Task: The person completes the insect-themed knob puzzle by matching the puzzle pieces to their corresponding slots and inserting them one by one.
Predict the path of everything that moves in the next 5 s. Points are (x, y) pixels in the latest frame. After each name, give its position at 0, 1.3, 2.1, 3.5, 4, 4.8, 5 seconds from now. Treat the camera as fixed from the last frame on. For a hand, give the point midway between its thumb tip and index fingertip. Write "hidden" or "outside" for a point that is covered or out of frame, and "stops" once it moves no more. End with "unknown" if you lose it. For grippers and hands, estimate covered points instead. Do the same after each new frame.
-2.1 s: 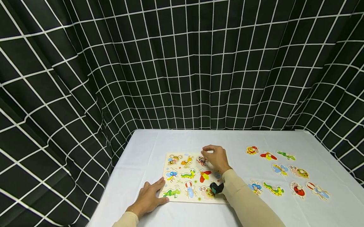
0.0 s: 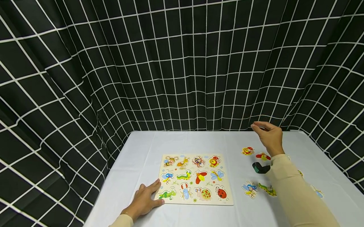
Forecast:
yellow and red butterfly puzzle piece: (248, 151) (247, 152) (246, 151) (221, 133) (214, 142) (214, 156) (215, 157)
right hand: (258, 124) (253, 147) (252, 149) (228, 131) (221, 141) (220, 154) (220, 155)

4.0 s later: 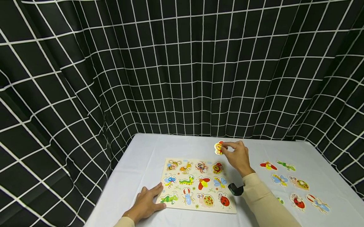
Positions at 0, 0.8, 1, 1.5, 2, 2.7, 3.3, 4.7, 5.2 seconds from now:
yellow and red butterfly puzzle piece: (220, 148) (219, 161) (219, 163) (217, 168) stops
right hand: (226, 147) (224, 160) (224, 161) (222, 166) (221, 167) (220, 166) (223, 163) (298, 143) (282, 163)

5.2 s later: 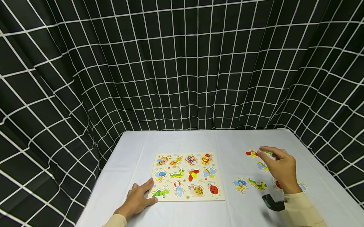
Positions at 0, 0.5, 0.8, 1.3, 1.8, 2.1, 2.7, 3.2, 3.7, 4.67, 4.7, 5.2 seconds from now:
blue fly puzzle piece: (241, 185) (241, 185) (241, 185) (240, 185) (240, 186) (239, 183) (221, 167) (193, 160) (173, 162) (159, 170) (158, 170) (158, 176)
right hand: (264, 150) (252, 168) (248, 175) (244, 183) (243, 185) (243, 181) (227, 167) (198, 160) (179, 162) (162, 170) (162, 170) (161, 174)

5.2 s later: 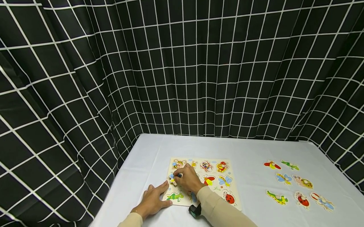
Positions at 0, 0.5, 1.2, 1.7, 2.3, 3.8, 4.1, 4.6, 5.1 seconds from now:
right hand: (177, 177) (177, 179) (177, 177) (181, 165) (208, 146) (277, 175) (281, 181) (281, 193) (280, 197)

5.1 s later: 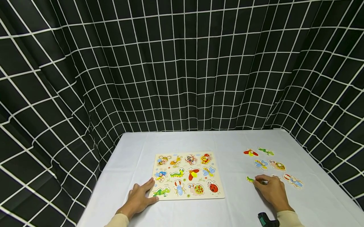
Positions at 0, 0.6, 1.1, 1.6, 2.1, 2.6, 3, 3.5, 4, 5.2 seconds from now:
green caterpillar puzzle piece: (254, 182) (244, 166) (219, 153) (197, 152) (179, 159) (176, 164) (176, 170) (175, 175) stops
right hand: (258, 181) (250, 165) (225, 152) (202, 152) (183, 158) (178, 163) (177, 169) (179, 172) (179, 173) (210, 136)

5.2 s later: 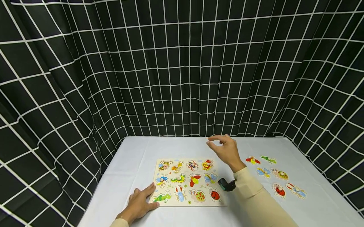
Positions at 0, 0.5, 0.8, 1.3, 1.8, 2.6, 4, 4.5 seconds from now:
red-winged firefly puzzle piece: (253, 161) (253, 161) (253, 161) (253, 161) (252, 160) (252, 160) (243, 149) (229, 146)
right hand: (212, 141) (247, 132) (258, 135) (261, 147) (259, 154) (259, 158) (249, 148) (235, 145)

